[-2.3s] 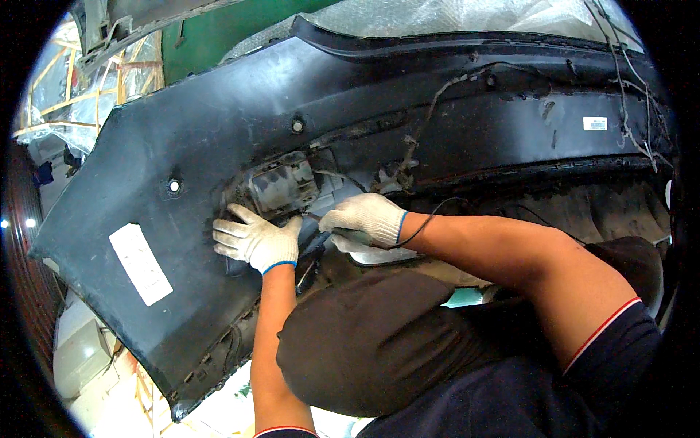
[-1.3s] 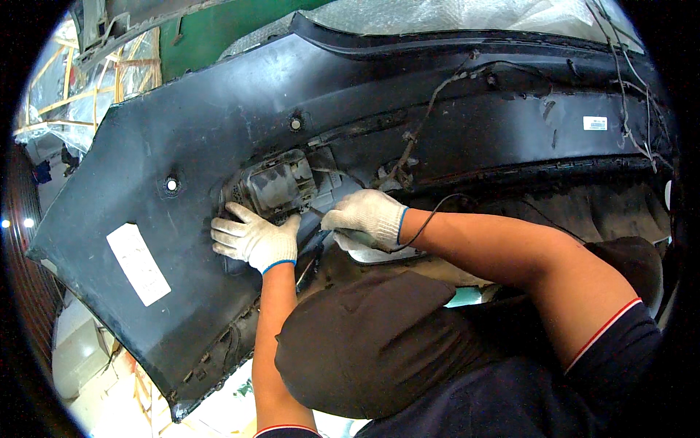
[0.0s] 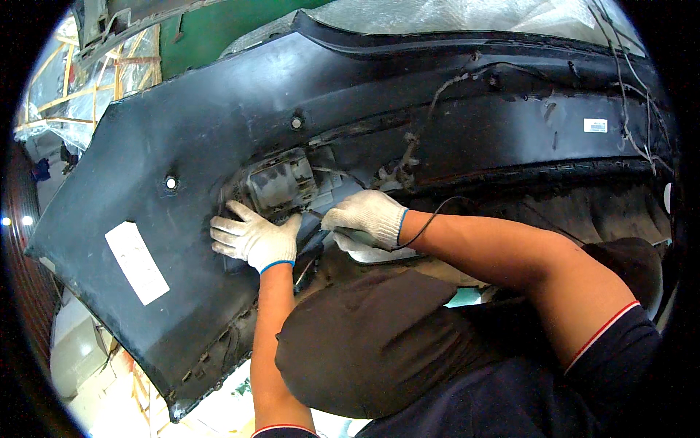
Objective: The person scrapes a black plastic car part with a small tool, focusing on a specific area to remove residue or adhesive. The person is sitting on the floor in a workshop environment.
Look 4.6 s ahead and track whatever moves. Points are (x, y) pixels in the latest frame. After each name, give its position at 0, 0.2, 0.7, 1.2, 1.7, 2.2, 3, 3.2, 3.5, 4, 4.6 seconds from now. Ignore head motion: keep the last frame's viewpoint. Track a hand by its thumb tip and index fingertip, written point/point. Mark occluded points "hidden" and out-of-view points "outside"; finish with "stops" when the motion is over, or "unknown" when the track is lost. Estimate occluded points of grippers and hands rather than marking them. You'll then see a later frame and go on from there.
right hand: (340, 238)/(331, 225) (338, 237)/(329, 224) (340, 237)/(332, 225) (344, 238)/(335, 226) (342, 237)/(334, 228) (342, 238)/(335, 224) (347, 238)/(337, 224) (347, 238)/(336, 223) (345, 236)/(336, 221) (350, 227)/(335, 218) (345, 231)/(337, 215)

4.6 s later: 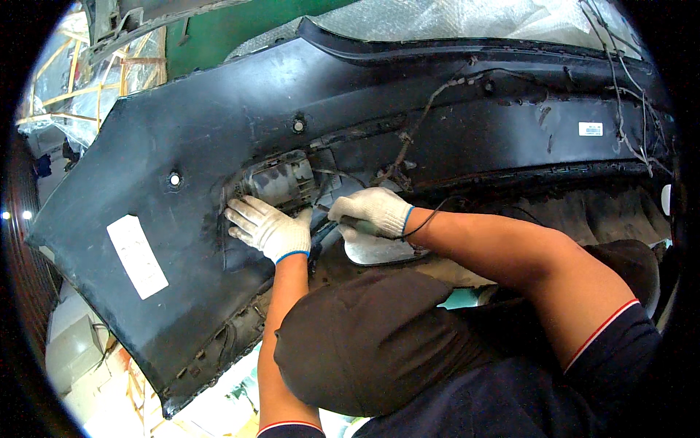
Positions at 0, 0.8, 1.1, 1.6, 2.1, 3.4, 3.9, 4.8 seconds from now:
right hand: (343, 231)/(336, 216) (361, 233)/(341, 223) (352, 236)/(340, 223) (349, 236)/(339, 223) (351, 236)/(339, 223) (352, 232)/(341, 220) (351, 229)/(343, 216) (350, 226)/(343, 213)

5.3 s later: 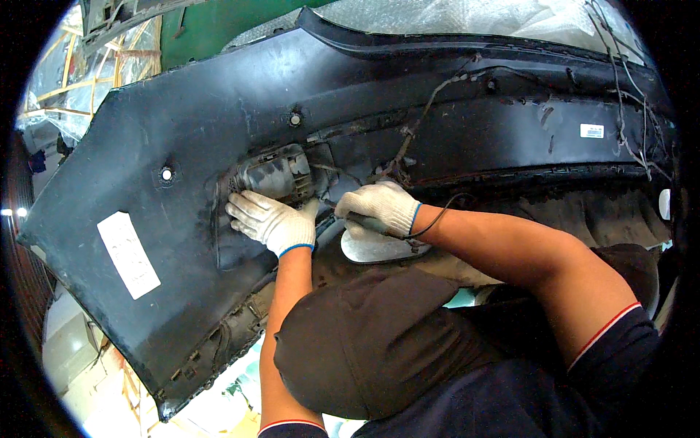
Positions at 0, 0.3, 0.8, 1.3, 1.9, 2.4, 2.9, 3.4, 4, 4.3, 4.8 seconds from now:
corded soldering iron with dark green handle: (360, 220) (361, 220) (361, 218) (363, 215) (365, 213) (365, 212) (364, 218) (367, 196) (365, 204) stops
right hand: (348, 226)/(342, 211) (351, 226)/(343, 213) (348, 223)/(341, 208) (350, 219)/(343, 204) (350, 219)/(344, 203) (353, 217)/(346, 205) (353, 225)/(346, 211) (352, 206)/(345, 191) (353, 215)/(346, 201) stops

